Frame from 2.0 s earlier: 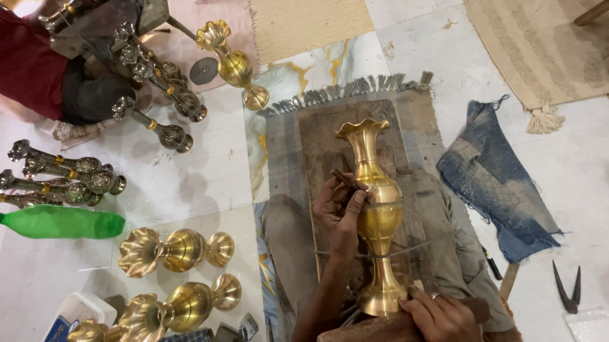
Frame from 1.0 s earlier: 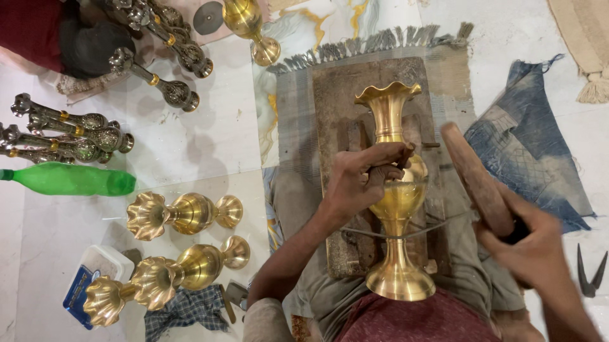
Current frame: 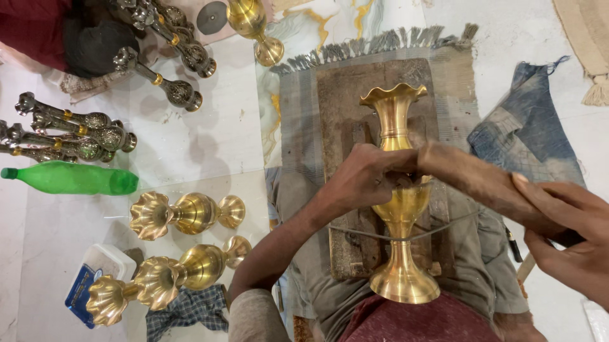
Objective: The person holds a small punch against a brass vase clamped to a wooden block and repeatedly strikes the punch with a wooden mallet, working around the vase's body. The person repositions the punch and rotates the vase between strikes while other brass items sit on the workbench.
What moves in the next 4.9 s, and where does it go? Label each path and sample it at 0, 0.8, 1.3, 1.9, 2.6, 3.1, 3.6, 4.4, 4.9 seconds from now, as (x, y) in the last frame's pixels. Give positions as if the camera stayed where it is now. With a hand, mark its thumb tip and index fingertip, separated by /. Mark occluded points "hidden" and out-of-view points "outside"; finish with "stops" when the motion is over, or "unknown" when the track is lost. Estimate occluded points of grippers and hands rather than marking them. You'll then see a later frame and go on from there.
small metal punch: (415, 171) (431, 190) (406, 169) (384, 171) (398, 164) (412, 165) (416, 174) (429, 194) (343, 150)
wooden mallet stick: (497, 192) (547, 238) (501, 175) (430, 141) (460, 141) (474, 142) (488, 176) (564, 247) (504, 239)
left hand: (404, 178)/(428, 161) (407, 187)/(435, 185) (406, 189)/(416, 160) (379, 179)/(385, 164) (393, 173)/(398, 151) (394, 190)/(409, 153) (407, 195)/(424, 165) (406, 201)/(437, 189) (347, 154)/(342, 141)
right hand: (521, 228)/(529, 170) (513, 255)/(542, 231) (542, 210)/(538, 167) (500, 146)/(436, 113) (498, 181)/(471, 129) (514, 182)/(481, 129) (530, 219)/(501, 166) (521, 269)/(539, 251) (486, 264)/(496, 249)

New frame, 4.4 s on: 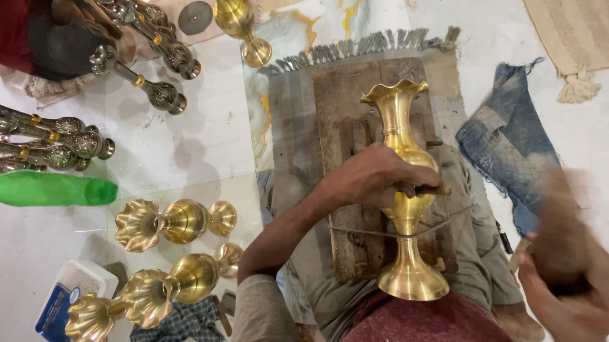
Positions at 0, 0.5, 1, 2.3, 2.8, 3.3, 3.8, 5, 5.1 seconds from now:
small metal punch: (433, 190) (342, 149) (300, 194) (396, 168) (408, 166) (414, 174) (422, 173) (372, 167) (388, 165)
wooden mallet stick: (559, 236) (496, 231) (486, 229) (467, 145) (463, 130) (458, 156) (475, 161) (454, 325) (440, 323)
left hand: (409, 197)/(441, 184) (346, 153)/(342, 140) (307, 198)/(296, 187) (391, 177)/(401, 148) (398, 182)/(406, 154) (408, 196)/(412, 163) (403, 193)/(420, 165) (375, 172)/(368, 155) (384, 174)/(384, 153)
right hand: (520, 260)/(536, 241) (481, 257)/(489, 242) (470, 245)/(469, 249) (541, 172)/(480, 125) (519, 171)/(486, 106) (504, 204)/(484, 141) (507, 210)/(490, 145) (468, 312)/(448, 281) (462, 306)/(451, 286)

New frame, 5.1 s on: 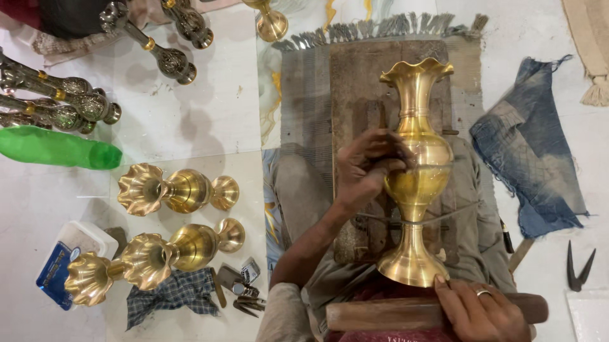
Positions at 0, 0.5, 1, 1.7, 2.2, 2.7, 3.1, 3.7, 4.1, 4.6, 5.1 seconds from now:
small metal punch: (400, 150) (443, 161) (457, 183) (450, 180) (430, 162) (390, 159) (429, 160) (433, 167) (452, 191) (453, 209) (448, 200)
wooden mallet stick: (433, 314) (439, 309) (512, 226) (506, 220) (570, 139) (459, 129) (468, 164) (494, 200) (511, 237) (491, 258) (523, 269)
left hand: (395, 159)/(398, 137) (422, 173)/(451, 147) (430, 175)/(468, 174) (423, 177)/(462, 169) (418, 186)/(425, 153) (393, 165)/(396, 150) (412, 179)/(428, 148) (432, 188)/(451, 159) (423, 182)/(462, 180) (440, 199)/(455, 203) (432, 195)/(460, 195)
right hand: (457, 299)/(448, 279) (452, 308)/(448, 286) (500, 254)/(526, 230) (513, 251)/(541, 218) (540, 210)/(536, 164) (545, 150)/(476, 105) (487, 210)/(489, 158) (524, 245)/(534, 213) (503, 269)/(517, 251) (477, 279)/(506, 262) (508, 265)/(526, 261)

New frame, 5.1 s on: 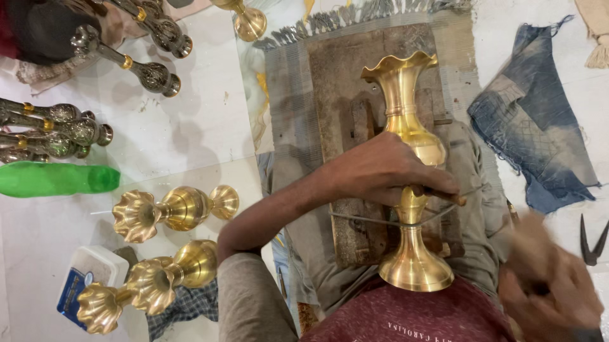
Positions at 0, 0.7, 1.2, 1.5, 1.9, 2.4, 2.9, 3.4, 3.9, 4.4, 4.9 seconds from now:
small metal punch: (446, 196) (417, 160) (390, 167) (385, 167) (380, 174) (376, 174) (387, 168) (420, 170) (386, 167) (357, 163) (427, 169)
wooden mallet stick: (533, 255) (509, 142) (460, 132) (443, 109) (419, 136) (399, 128) (418, 133) (521, 137) (466, 117) (431, 117) (482, 183)
left hand: (429, 191)/(458, 190) (407, 188)/(408, 151) (385, 169)/(393, 148) (384, 174)/(383, 159) (386, 181)/(369, 160) (383, 178)/(362, 164) (394, 170)/(390, 161) (398, 174)/(415, 159) (389, 181)/(386, 158) (374, 169)/(359, 153) (418, 197)/(423, 155)
right hand: (517, 252)/(535, 246) (567, 179)/(529, 127) (533, 128)/(489, 93) (547, 126)/(452, 95) (519, 130)/(417, 120) (490, 136)/(400, 104) (525, 128)/(426, 110) (572, 185)/(543, 133) (505, 125)/(420, 106) (509, 146)/(446, 94) (473, 226)/(494, 180)

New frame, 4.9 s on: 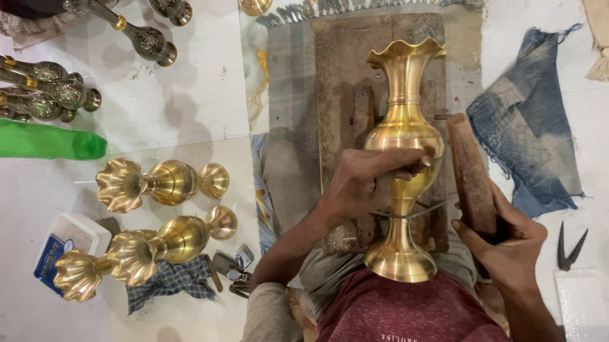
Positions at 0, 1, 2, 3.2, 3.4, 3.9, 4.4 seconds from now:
small metal punch: (422, 162) (388, 140) (399, 159) (407, 156) (412, 154) (414, 154) (426, 163)
wooden mallet stick: (474, 182) (521, 217) (454, 161) (466, 126) (468, 127) (484, 124) (530, 144)
left hand: (410, 190)/(421, 148) (385, 138)/(392, 121) (386, 167)/(393, 147) (387, 167)/(407, 151) (391, 171)/(408, 147) (393, 173)/(411, 142) (390, 179)/(422, 156)
right hand: (460, 224)/(485, 180) (491, 255)/(522, 217) (482, 208)/(484, 155) (531, 166)/(497, 107) (536, 163)/(497, 106) (525, 164)/(505, 109) (528, 196)/(558, 132)

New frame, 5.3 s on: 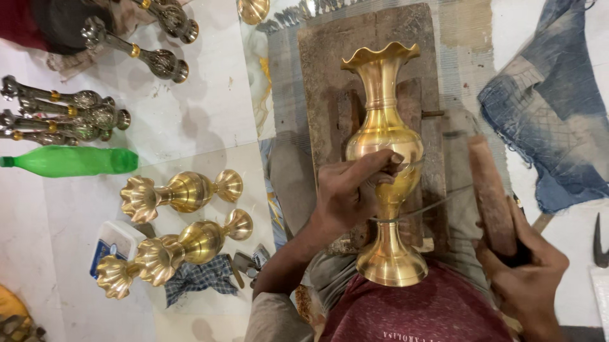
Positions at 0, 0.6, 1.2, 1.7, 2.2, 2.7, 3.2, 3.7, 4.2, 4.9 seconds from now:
small metal punch: (395, 163) (384, 165) (373, 167) (389, 169) (405, 171) (406, 176) (381, 172) (403, 168) (380, 172) hidden
wooden mallet stick: (495, 199) (478, 155) (436, 131) (436, 154) (491, 157) (503, 185) (497, 149) (474, 163) (475, 155) (441, 160)
left hand: (373, 169)/(392, 146) (379, 180)/(383, 153) (371, 171)/(369, 157) (377, 177)/(364, 164) (394, 187)/(394, 166) (401, 197)/(414, 168) (391, 183)/(379, 160) (385, 187)/(395, 155) (386, 176)/(376, 160) (375, 185)/(381, 166)
right hand: (480, 243)/(506, 198) (547, 181)/(503, 145) (531, 144)/(452, 111) (520, 169)/(444, 146) (552, 185)/(505, 155) (566, 224)/(581, 186) (553, 199)/(544, 153) (508, 214)/(497, 154) (544, 185)/(498, 150) (520, 180)/(458, 146)

